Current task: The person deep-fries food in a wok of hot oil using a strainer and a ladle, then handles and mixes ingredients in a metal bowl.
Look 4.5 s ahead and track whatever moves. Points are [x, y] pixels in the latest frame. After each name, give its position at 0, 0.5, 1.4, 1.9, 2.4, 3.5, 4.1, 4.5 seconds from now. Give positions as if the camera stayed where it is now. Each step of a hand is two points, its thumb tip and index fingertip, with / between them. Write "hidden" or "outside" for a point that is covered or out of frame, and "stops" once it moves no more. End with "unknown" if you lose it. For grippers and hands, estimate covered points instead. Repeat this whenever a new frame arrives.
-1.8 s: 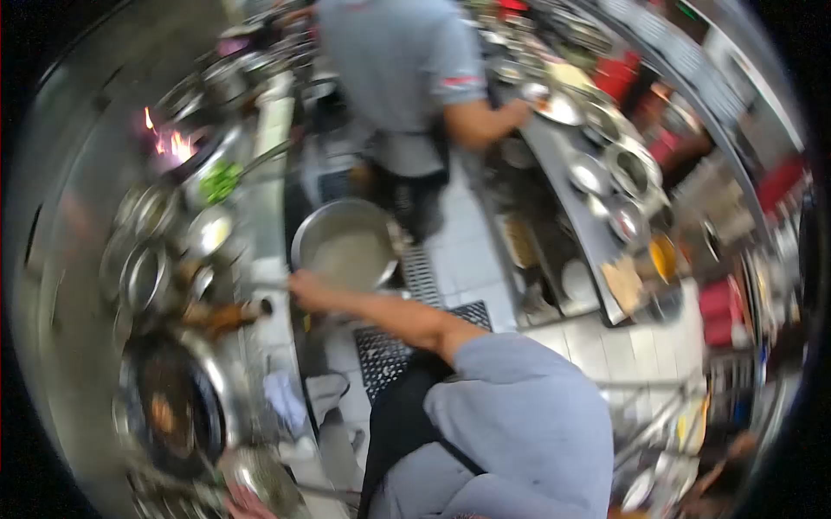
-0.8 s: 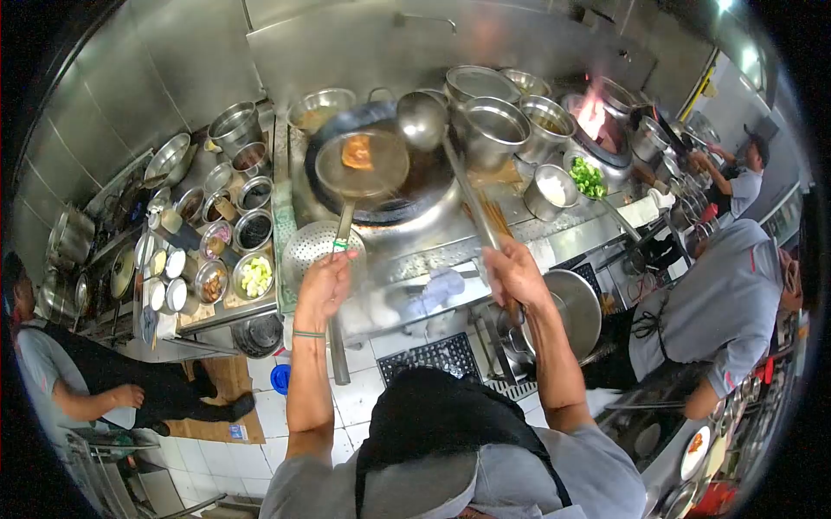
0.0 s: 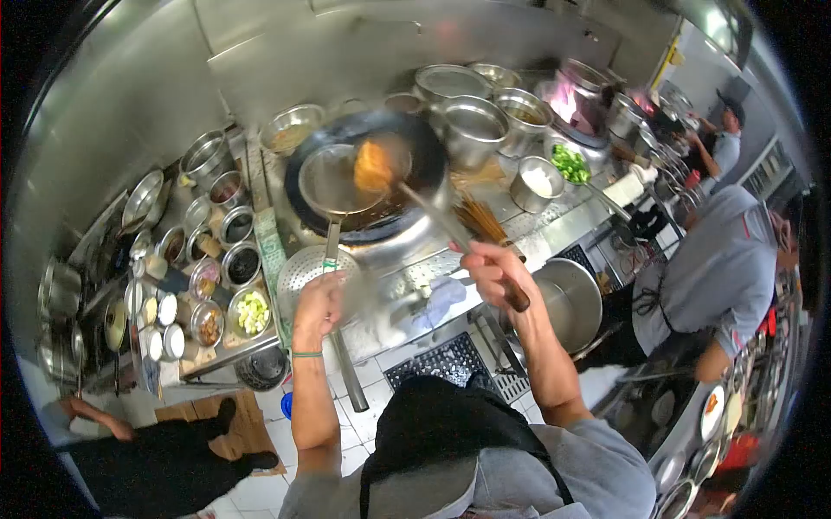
wire mesh strainer with green-banded handle: [340, 180] [374, 178] hidden hidden hidden [365, 171] [458, 98] [484, 114]
long steel ladle with wooden grip: [382, 163] [501, 211] [685, 491] [691, 511] [659, 487] [496, 196] stops
golden fried food piece: [373, 167] [514, 220] [677, 482] [677, 501] stops
left hand: [333, 276]/[342, 276] [341, 237]/[319, 219] [626, 344]/[620, 322] [595, 365]/[599, 348] [586, 368]/[588, 356] [350, 244]/[360, 247] [451, 160]/[459, 159] [512, 170]/[510, 179]
right hand: [477, 245]/[458, 247] [558, 377]/[541, 364] outside outside outside [541, 299]/[546, 291] [573, 420]/[581, 416] [561, 451]/[568, 448]

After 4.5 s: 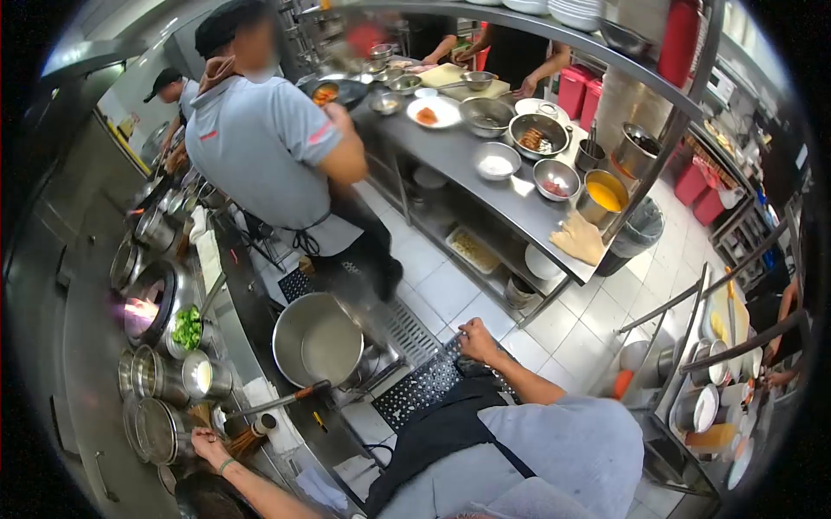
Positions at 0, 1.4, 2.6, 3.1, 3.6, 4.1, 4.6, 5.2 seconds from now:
small steel meat bowl: [556, 180] [556, 180] [398, 388] [400, 473] [424, 482] [402, 488] outside outside
metal tongs: hidden hidden hidden hidden hidden [360, 390] [311, 397] outside
portion of sliced meat: [553, 187] [553, 187] [398, 382] [391, 471] [417, 480] [399, 478] [383, 516] outside
left hand: [190, 427]/[197, 433] [384, 323]/[383, 321] [404, 419]/[398, 427] [402, 509]/[403, 513] outside [432, 512]/[433, 518] outside outside
right hand: [462, 337]/[459, 327] [549, 210]/[546, 209] [409, 361]/[397, 363] [375, 459]/[374, 459] [359, 391]/[355, 386] [379, 370]/[377, 368] [356, 398]/[337, 402] outside

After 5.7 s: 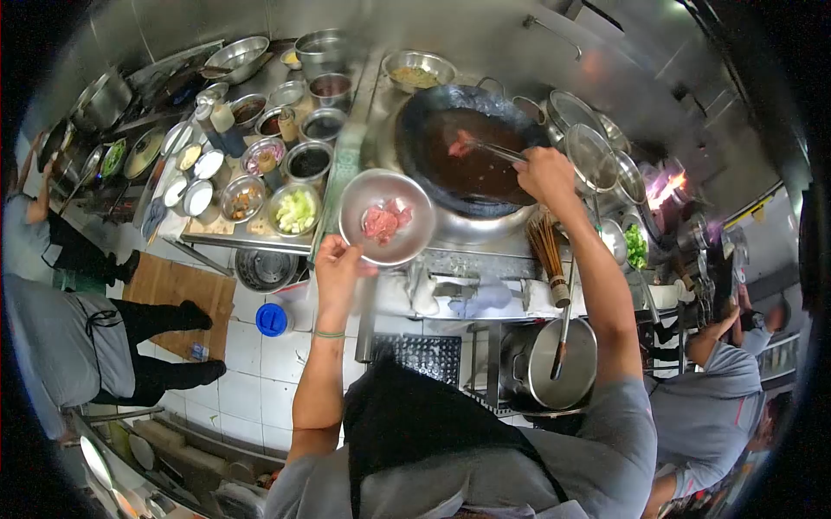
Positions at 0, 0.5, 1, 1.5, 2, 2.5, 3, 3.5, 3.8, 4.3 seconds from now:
small steel meat bowl: [386, 217] [382, 188] [380, 190] [362, 189] [387, 185] [379, 191] [391, 191] [355, 199] [374, 196] [386, 187]
metal tongs: [500, 151] [460, 181] [482, 140] [500, 132] [440, 188] [516, 169] [443, 196] [499, 143] [447, 193] [427, 220]
portion of sliced meat: [384, 219] [382, 204] [394, 199] [378, 201] [395, 200] [384, 210] [383, 213] [365, 223] [373, 217] [389, 202]
left hand: [360, 245]/[351, 246] [348, 218]/[340, 219] [352, 214]/[346, 216] [336, 216]/[329, 216] [354, 215]/[346, 217] [351, 219]/[343, 219] [358, 215]/[349, 217] [330, 227]/[321, 229] [344, 225]/[335, 226] [357, 221]/[349, 223]
right hand: [521, 167]/[528, 160] [482, 193]/[485, 176] [511, 156]/[515, 146] [518, 130]/[533, 133] [471, 203]/[481, 193] [532, 176]/[542, 173] [482, 212]/[482, 199] [511, 166]/[521, 161] [469, 212]/[481, 198] [454, 243]/[464, 233]

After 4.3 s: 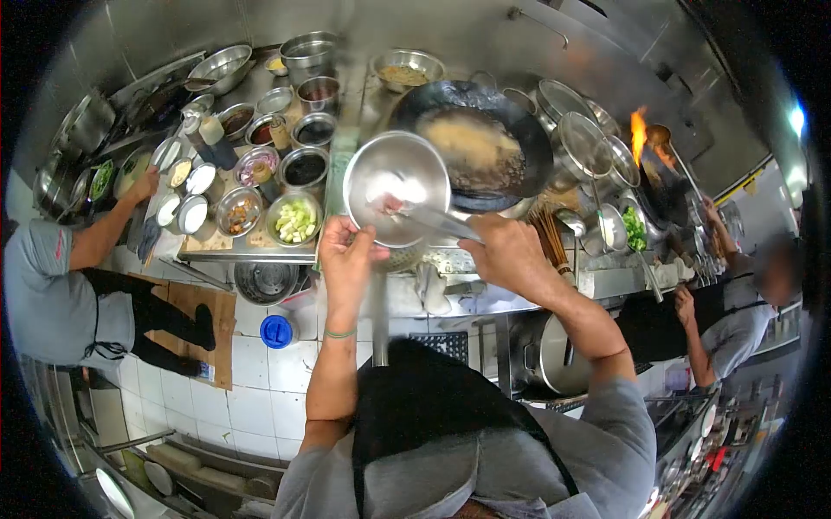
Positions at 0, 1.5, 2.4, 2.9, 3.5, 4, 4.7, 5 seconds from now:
small steel meat bowl: [396, 189] [408, 238] [558, 429] [571, 485] outside outside hidden hidden
metal tongs: [441, 221] [540, 195] [590, 440] [586, 487] outside outside [543, 399] [563, 344]
portion of sliced meat: [391, 204] [473, 150] stops
left hand: [368, 226]/[360, 229] [363, 264]/[357, 262] [518, 397]/[518, 391] [545, 441]/[543, 437] [520, 410]/[518, 409] [508, 403]/[505, 401] [473, 404]/[468, 402] [466, 374]/[463, 372]
right hand: [470, 241]/[479, 230] [519, 221]/[519, 213] [557, 441]/[542, 439] [556, 481]/[551, 477] outside outside [524, 419]/[529, 418] [544, 365]/[548, 371]

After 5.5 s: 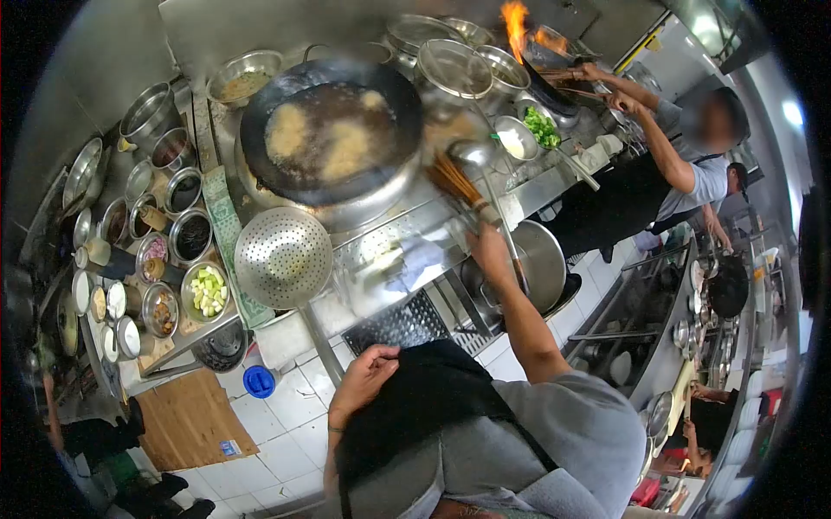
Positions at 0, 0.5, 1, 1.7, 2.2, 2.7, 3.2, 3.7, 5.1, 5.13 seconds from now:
wire mesh strainer with green-banded handle: [456, 69] [456, 69] [456, 69] [428, 46] [326, 68] [313, 99] [337, 86] [366, 110] [381, 114] [380, 116]
left hand: [393, 365]/[395, 353] [387, 345]/[387, 332] outside [679, 461]/[709, 427] [664, 474]/[696, 441] [667, 467]/[696, 432] outside [475, 235]/[483, 230] [438, 206]/[447, 212] [438, 206]/[447, 212]
right hand: [472, 233]/[482, 228] [475, 236]/[483, 236] [506, 208]/[504, 214] [494, 158]/[488, 157] [470, 194]/[458, 178] [437, 166]/[424, 149] [468, 194]/[471, 199] [477, 239]/[481, 238] [493, 264]/[501, 291] [495, 262]/[503, 290]

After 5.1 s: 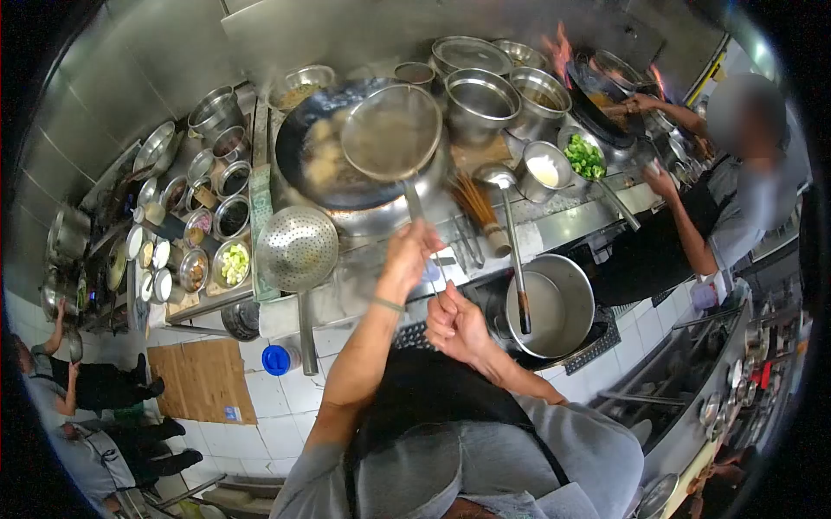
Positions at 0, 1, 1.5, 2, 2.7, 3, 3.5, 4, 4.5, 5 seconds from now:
wire mesh strainer with green-banded handle: [391, 132] [396, 135] [398, 132] [402, 135] [402, 136] [418, 117] [389, 77] [307, 114] [380, 85] [325, 160]
left hand: [420, 220]/[431, 227] [429, 290]/[422, 265] [430, 291]/[433, 283] [417, 221]/[424, 229] [430, 246]/[436, 255] [401, 270]/[409, 265] [297, 345]/[303, 332] [269, 356]/[274, 345] [254, 357]/[258, 347] [287, 343]/[286, 337]
right hand: [454, 281]/[455, 311] [426, 260]/[420, 263] [420, 245]/[409, 249] [424, 260]/[415, 262] [425, 262]/[423, 271] [447, 232]/[437, 240] [448, 158]/[444, 152] [415, 170]/[403, 160] [448, 179]/[441, 173] [407, 200]/[397, 194]

